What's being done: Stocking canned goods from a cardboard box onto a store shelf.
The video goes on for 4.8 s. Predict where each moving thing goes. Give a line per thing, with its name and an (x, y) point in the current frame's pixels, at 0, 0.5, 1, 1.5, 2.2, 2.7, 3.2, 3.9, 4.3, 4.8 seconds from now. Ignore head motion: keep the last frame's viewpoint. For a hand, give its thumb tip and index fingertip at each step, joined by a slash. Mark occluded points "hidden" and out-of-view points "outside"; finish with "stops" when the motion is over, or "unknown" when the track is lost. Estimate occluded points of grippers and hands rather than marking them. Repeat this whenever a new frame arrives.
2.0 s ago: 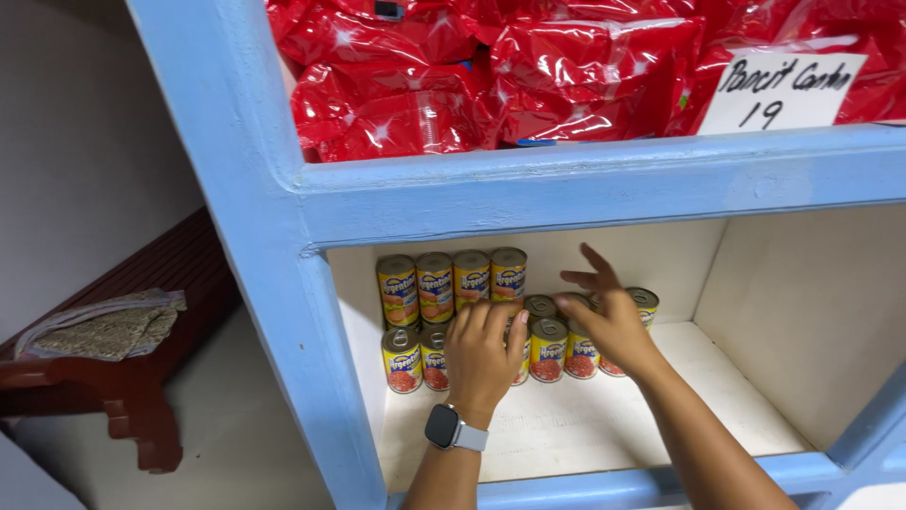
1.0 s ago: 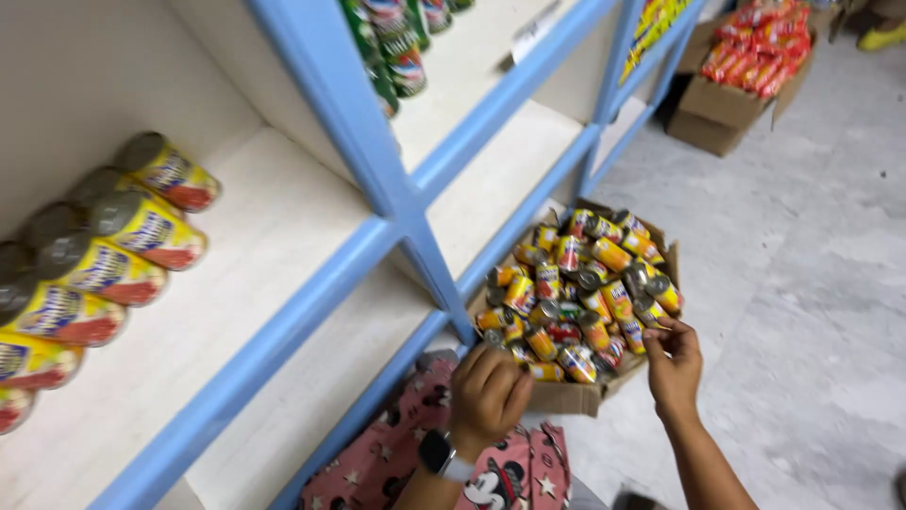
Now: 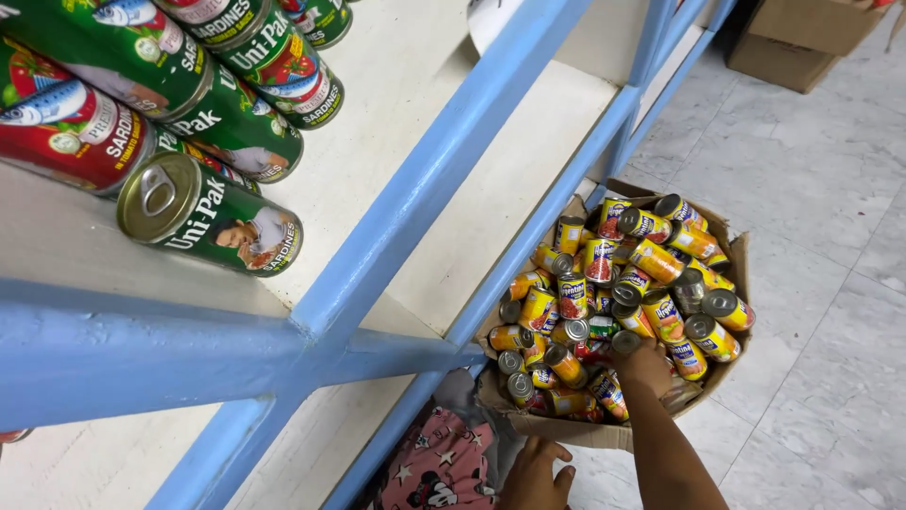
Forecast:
yellow Argentina meat loaf can: (631, 348) (649, 372) (546, 466) outside outside outside outside outside outside outside
right hand: (608, 352)/(647, 341) (630, 378)/(656, 365) (553, 421)/(537, 394) outside outside outside outside outside outside outside

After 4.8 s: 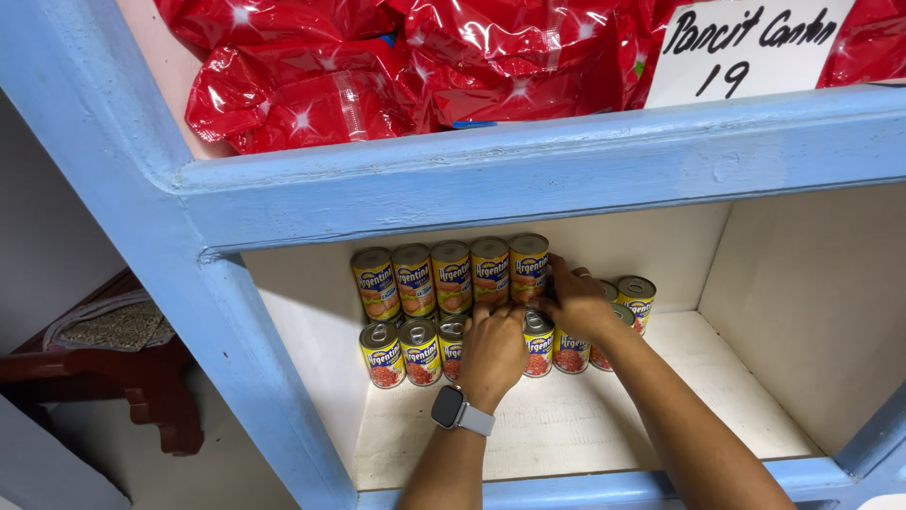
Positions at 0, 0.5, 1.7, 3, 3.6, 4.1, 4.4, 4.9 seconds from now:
left hand: (515, 334)/(521, 313) (516, 332)/(521, 316) (513, 337)/(518, 316) outside outside outside outside outside
right hand: (531, 302)/(548, 252) (531, 301)/(545, 252) (528, 302)/(543, 253) outside outside outside outside outside

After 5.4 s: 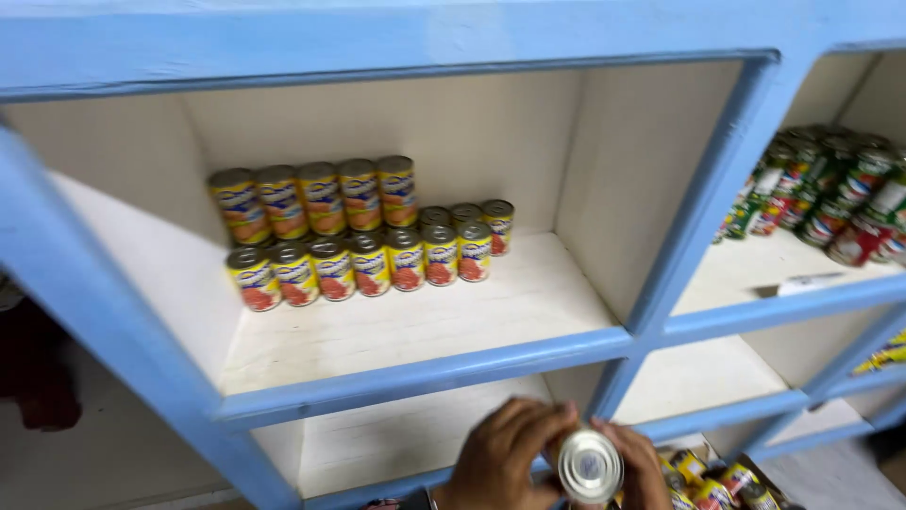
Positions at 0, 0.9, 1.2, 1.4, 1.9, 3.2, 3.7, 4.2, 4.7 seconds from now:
yellow Argentina meat loaf can: (589, 468) (438, 179) (432, 175) (427, 180) stops
left hand: (563, 468)/(568, 409) (418, 201)/(410, 163) (367, 187)/(378, 174) (372, 196)/(388, 180) (404, 225)/(413, 209) (406, 241)/(415, 218) (403, 245)/(411, 222) stops
right hand: (595, 472)/(610, 436) (433, 198)/(450, 174) (421, 181)/(438, 162) (417, 188)/(439, 165) (431, 211)/(451, 170) (440, 212)/(444, 167) (432, 202)/(441, 169) stops

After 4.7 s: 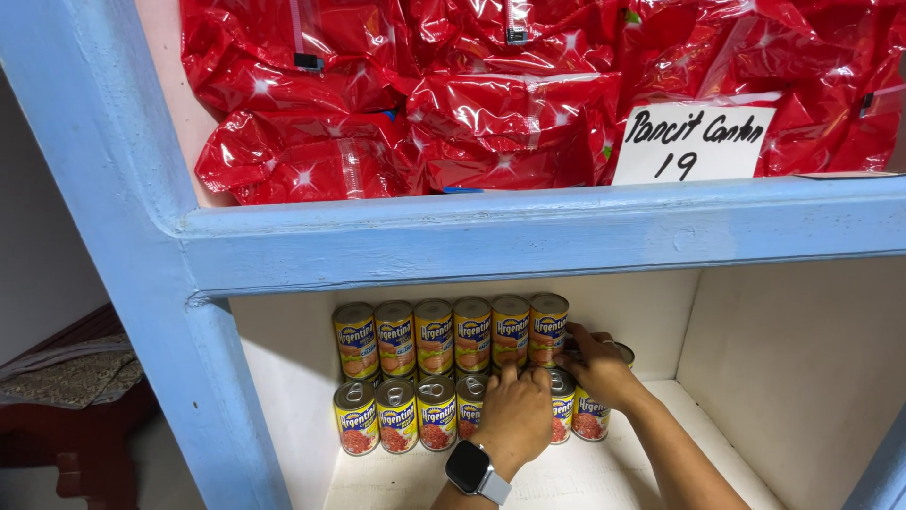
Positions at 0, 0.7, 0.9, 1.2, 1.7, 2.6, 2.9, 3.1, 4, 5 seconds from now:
left hand: (532, 409)/(537, 381) (533, 415)/(536, 383) (540, 411)/(546, 376) (546, 399)/(558, 374) (528, 364)/(534, 346) (618, 411)/(621, 417) outside outside outside outside
right hand: (558, 357)/(566, 321) (561, 358)/(570, 323) (571, 354)/(575, 307) (578, 339)/(591, 300) (570, 357)/(575, 309) unknown

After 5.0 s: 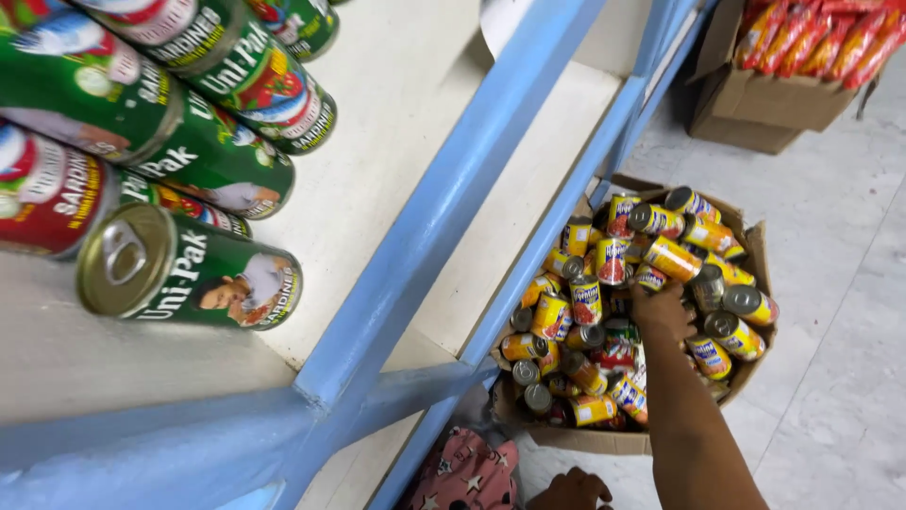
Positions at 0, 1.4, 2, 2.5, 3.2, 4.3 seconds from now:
yellow Argentina corned beef can: (648, 280) hidden outside outside outside outside

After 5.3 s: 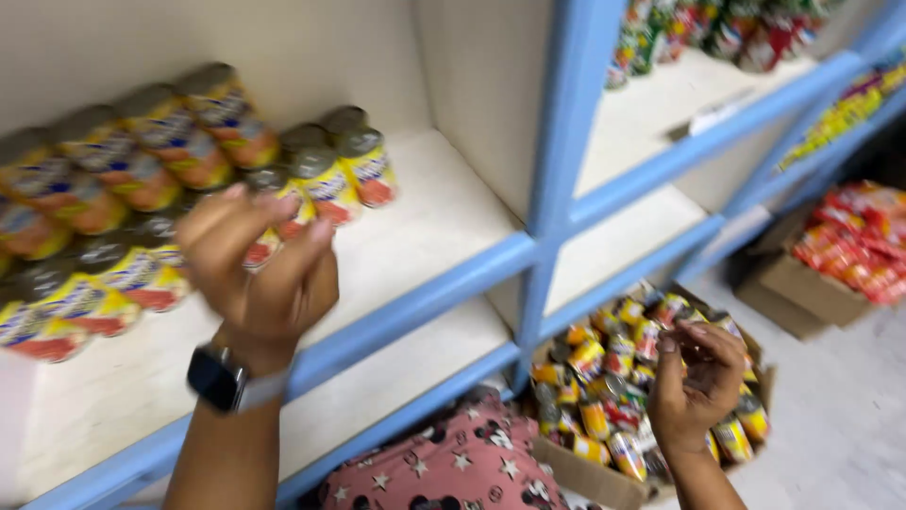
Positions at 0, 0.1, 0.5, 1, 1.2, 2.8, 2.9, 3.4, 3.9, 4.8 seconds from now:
yellow Argentina meat loaf can: hidden (670, 397) (670, 397) (677, 390) (674, 386) (477, 337) (432, 253) (242, 66) (251, 85) (249, 78)
left hand: (323, 224)/(330, 231) (425, 322)/(436, 335) (619, 425)/(631, 416) (599, 448)/(603, 436) (593, 451)/(596, 441) (443, 355)/(437, 326) (396, 298)/(371, 252) (246, 145)/(211, 97) (244, 156)/(250, 115) (237, 155)/(254, 133)
right hand: (670, 341)/(694, 336) (696, 373)/(712, 364) (672, 462)/(678, 455) (659, 417)/(673, 395) (656, 403)/(670, 384) (483, 302)/(479, 278) (464, 263)/(460, 246) (271, 101)/(266, 64) (279, 109)/(272, 58) (296, 125)/(283, 51)

